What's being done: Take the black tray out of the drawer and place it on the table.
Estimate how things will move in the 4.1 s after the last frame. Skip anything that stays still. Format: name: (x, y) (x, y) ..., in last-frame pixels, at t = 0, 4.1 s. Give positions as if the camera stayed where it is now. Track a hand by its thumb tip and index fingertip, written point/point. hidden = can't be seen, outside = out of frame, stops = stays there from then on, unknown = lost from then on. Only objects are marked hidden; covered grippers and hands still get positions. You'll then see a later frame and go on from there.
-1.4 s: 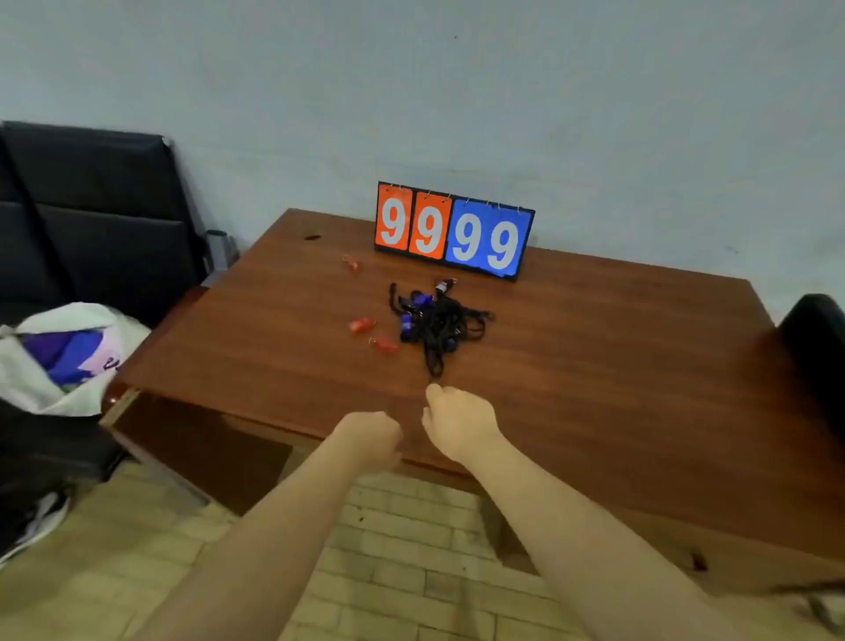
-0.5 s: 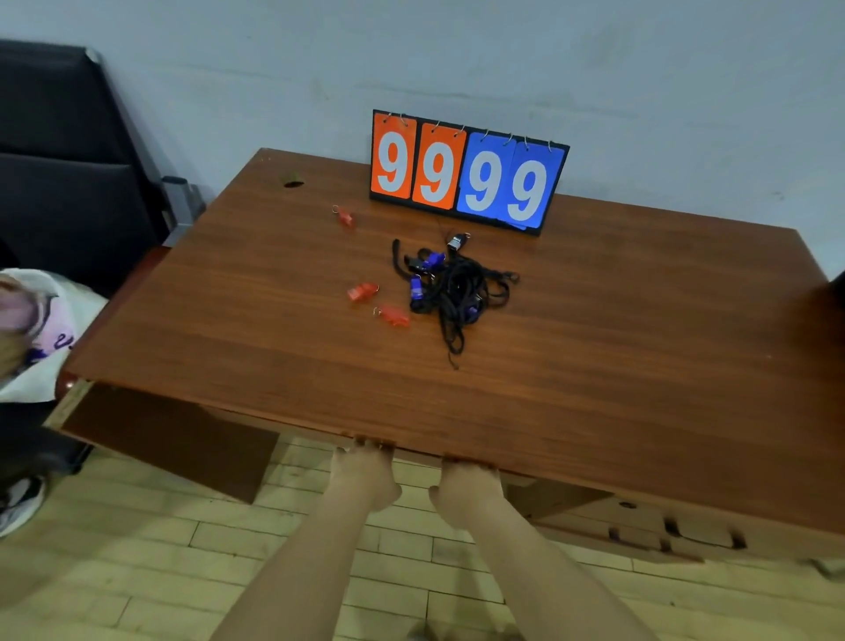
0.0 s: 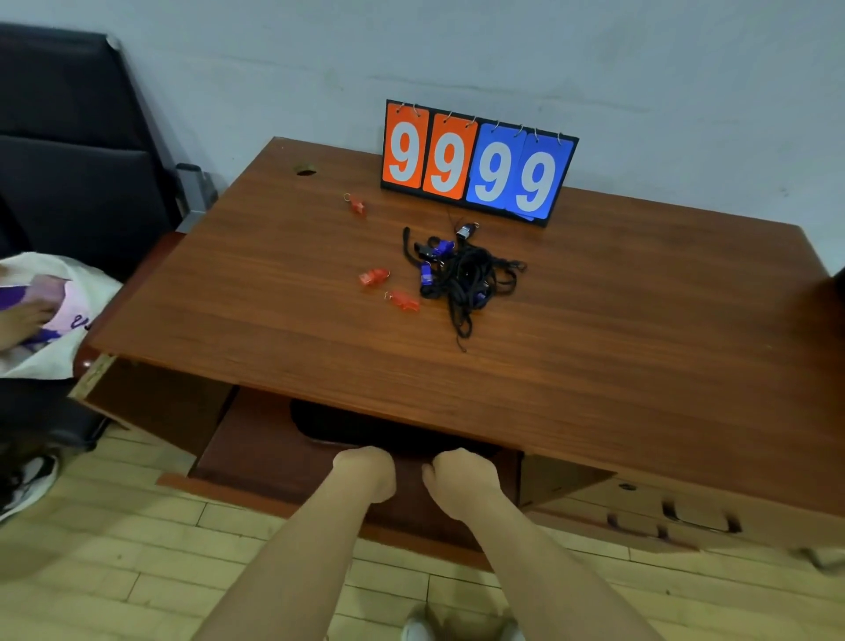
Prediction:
black plastic tray: (393, 431) (680, 334)
left hand: (376, 476)/(369, 476) (555, 303)/(534, 302)
right hand: (426, 460)/(443, 487) (804, 357)/(806, 358)

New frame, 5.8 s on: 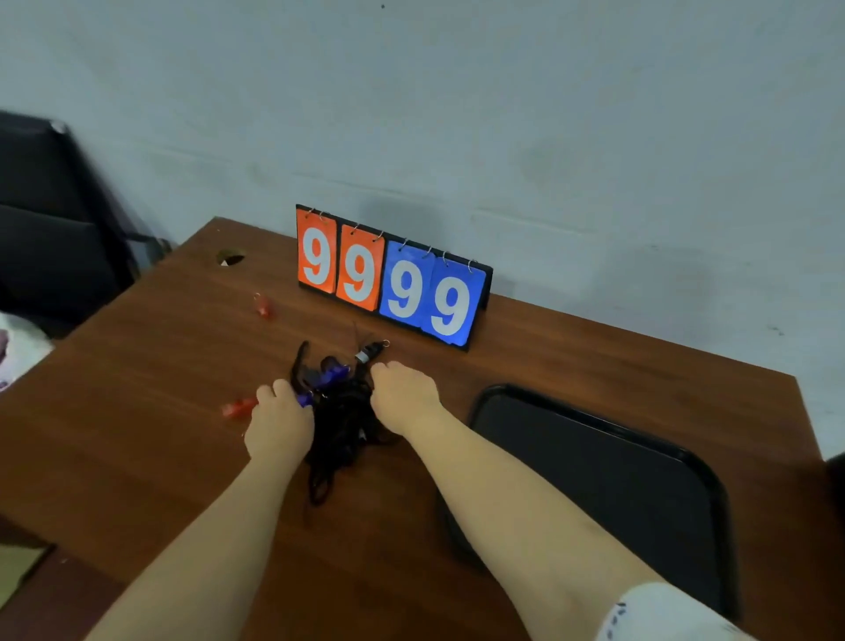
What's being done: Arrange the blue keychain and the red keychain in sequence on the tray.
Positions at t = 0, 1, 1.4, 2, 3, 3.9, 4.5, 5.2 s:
blue whistle keychain: (304, 399) (347, 379) (488, 405) (526, 432) (506, 405) (512, 404) (507, 408) (511, 402)
blue whistle keychain: (331, 374) (392, 379) (523, 423) (596, 446) (553, 425) (539, 412) (519, 420) (549, 443)
left hand: (307, 405)/(290, 400) (354, 375)/(352, 367) (488, 418)/(490, 412) (517, 441)/(529, 444) (507, 418)/(498, 411) (539, 422)/(534, 410) (509, 437)/(511, 424) (514, 412)/(519, 390)
right hand: (378, 387)/(376, 376) (386, 373)/(398, 369) (522, 428)/(526, 437) (582, 463)/(577, 452) (546, 441)/(547, 440) (532, 432)/(530, 429) (515, 425)/(510, 420) (549, 442)/(551, 439)

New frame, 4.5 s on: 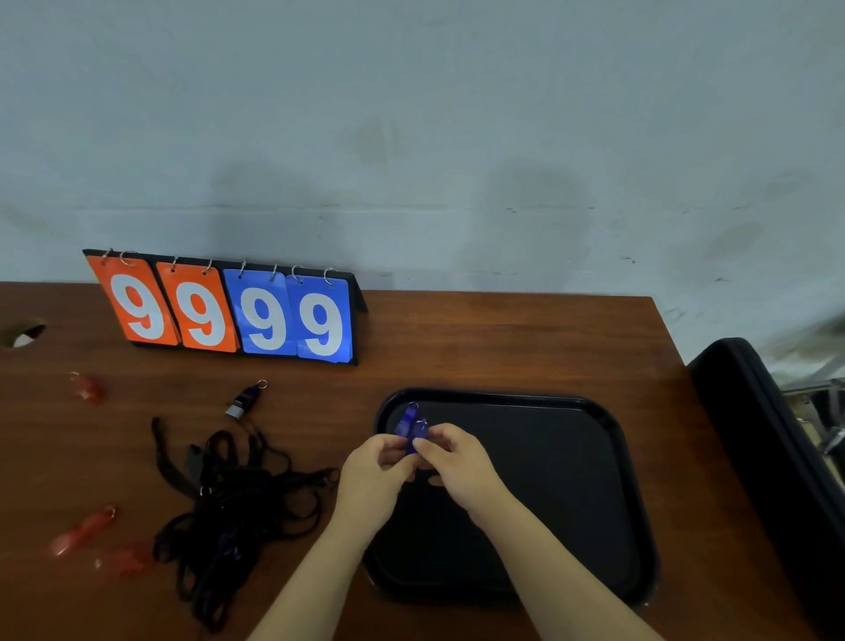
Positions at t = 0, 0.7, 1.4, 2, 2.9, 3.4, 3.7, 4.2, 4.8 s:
blue whistle keychain: (420, 432) (457, 443) (459, 429) (423, 424) stops
bundle of black lanyards: (232, 513) (232, 513) (232, 513) (232, 513) (232, 513) (232, 513) (232, 513) (228, 509) (246, 495)
left hand: (415, 453)/(413, 438) (417, 418)/(418, 391) (386, 416)/(384, 404) (356, 425)/(356, 417) (403, 432)/(402, 424) (404, 429)/(401, 432) (362, 422)/(360, 415) (178, 489)/(188, 475) (216, 515)/(213, 512)
right hand: (418, 438)/(412, 433) (458, 440)/(459, 435) (456, 431)/(461, 423) (430, 430)/(435, 423) (422, 429)/(427, 413) (424, 425)/(428, 413) (402, 414)/(405, 411) (283, 507)/(274, 497) (282, 514)/(298, 508)

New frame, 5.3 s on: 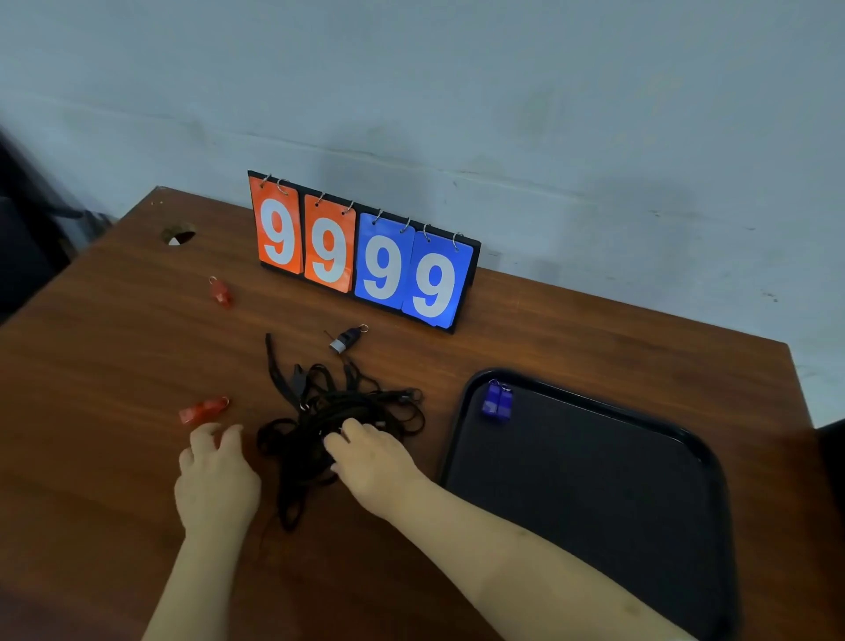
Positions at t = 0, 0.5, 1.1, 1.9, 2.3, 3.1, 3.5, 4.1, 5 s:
blue whistle keychain: (345, 444) (355, 437) (541, 409) (536, 409) stops
red whistle keychain: (236, 440) (244, 434) (415, 419) (419, 421) (417, 421) (421, 425) (472, 415) (492, 414) (553, 415)
left hand: (230, 471)/(234, 430) (246, 442)/(235, 430) (430, 401)/(435, 424) (422, 417)/(426, 416) (420, 418)/(423, 414) (427, 420)/(427, 416) (476, 416)/(480, 402) (485, 429)/(482, 414) (443, 416)/(457, 421)
right hand: (335, 455)/(333, 438) (363, 434)/(365, 437) (531, 431)/(532, 412) (529, 420)/(538, 415) (521, 421)/(527, 415) (549, 415)/(556, 412) (463, 438)/(479, 402) (516, 417)/(532, 395) (556, 431)/(566, 425)

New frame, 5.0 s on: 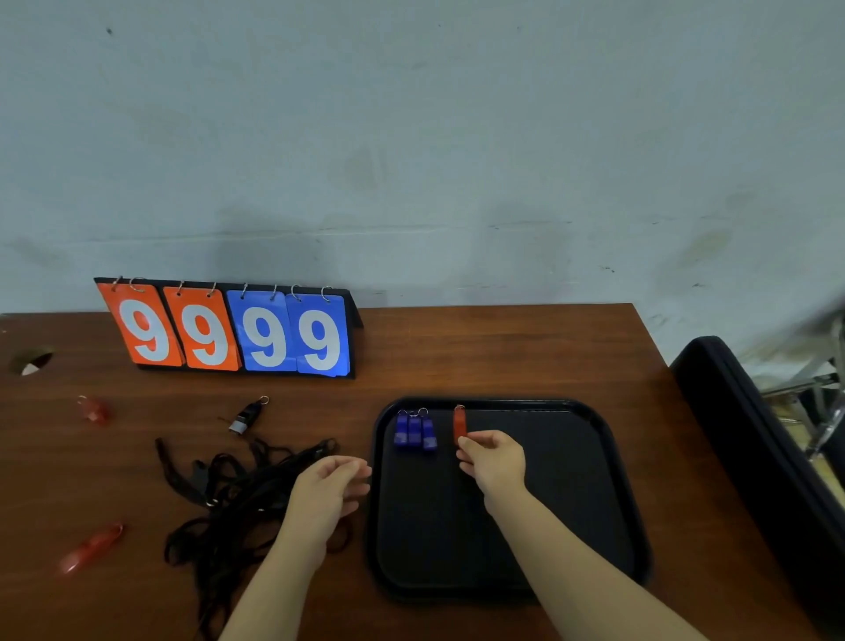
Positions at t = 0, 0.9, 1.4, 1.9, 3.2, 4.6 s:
red whistle keychain: (459, 426) (442, 432) (439, 432) (439, 427) hidden (439, 432)
red whistle keychain: (90, 550) (90, 550) (90, 550) (90, 550) (119, 501) (121, 471)
red whistle keychain: (94, 411) (94, 411) (94, 411) (94, 411) (94, 411) (197, 420)
left hand: (351, 463)/(366, 463) (351, 466)/(365, 470) (352, 465)/(365, 468) (350, 466)/(364, 467) (148, 502)/(124, 509) (129, 449)/(133, 460)
right hand: (463, 439)/(470, 431) (449, 441)/(453, 439) (446, 436)/(452, 436) (437, 437)/(443, 429) (151, 437)/(152, 423) (185, 413)/(194, 406)

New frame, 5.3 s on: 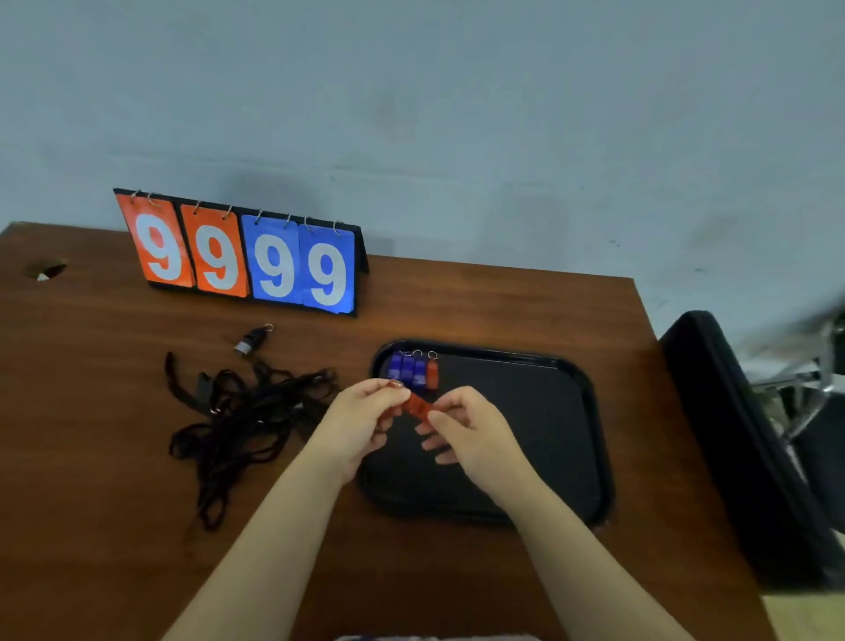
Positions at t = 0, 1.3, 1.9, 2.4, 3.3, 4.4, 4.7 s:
red whistle keychain: (391, 400) (377, 403) (389, 392) (397, 380) (440, 373) (461, 370) (461, 365)
red whistle keychain: (417, 407) (453, 374) stops
left hand: (407, 389)/(413, 394) (372, 412)/(371, 412) (383, 404)/(387, 405) (386, 396)/(397, 396) (405, 386)/(406, 386) (380, 395)/(383, 395) (367, 401)/(375, 407)
right hand: (428, 413)/(430, 402) (453, 380)/(460, 379) (447, 383)/(453, 381) (443, 365)/(442, 364) (444, 388)/(443, 381) (467, 378)/(468, 378) (459, 365)/(458, 366)

